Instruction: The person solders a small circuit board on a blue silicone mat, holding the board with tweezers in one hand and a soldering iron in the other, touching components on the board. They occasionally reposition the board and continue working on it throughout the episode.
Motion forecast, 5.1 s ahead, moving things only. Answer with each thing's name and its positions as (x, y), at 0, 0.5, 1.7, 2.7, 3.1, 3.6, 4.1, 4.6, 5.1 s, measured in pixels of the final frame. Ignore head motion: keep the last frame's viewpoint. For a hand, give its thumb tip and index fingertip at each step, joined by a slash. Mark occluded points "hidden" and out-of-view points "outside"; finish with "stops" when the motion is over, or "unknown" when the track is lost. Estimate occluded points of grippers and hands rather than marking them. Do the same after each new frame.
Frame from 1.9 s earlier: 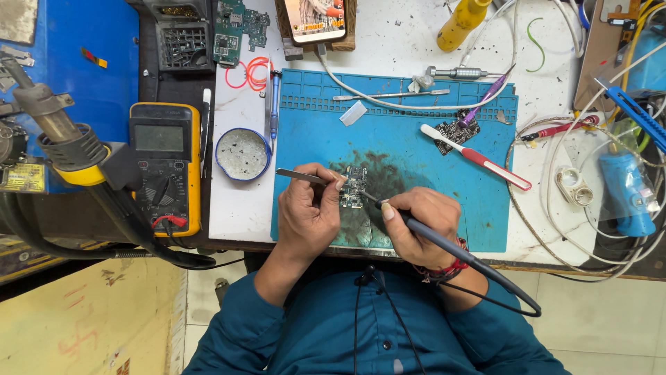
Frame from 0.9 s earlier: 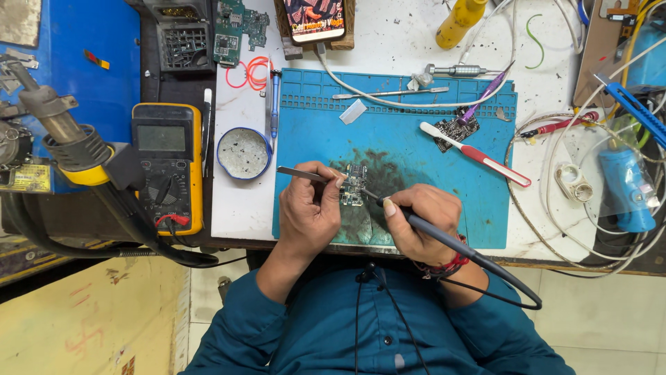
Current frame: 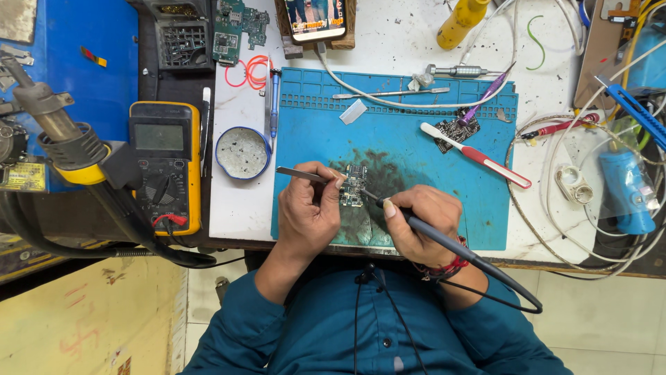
metal tweezers: (311, 177) (311, 177) (292, 171) (311, 182) stops
dark gray soldering iron: (427, 229) (427, 229) (397, 212) (422, 233) stops
left hand: (339, 178)/(329, 171) (339, 178)/(330, 171) (322, 171)/(308, 163) (337, 181)/(328, 177) stops
right hand: (386, 201)/(393, 204) (387, 200)/(393, 204) (366, 195)/(386, 164) (382, 209)/(388, 206) stops

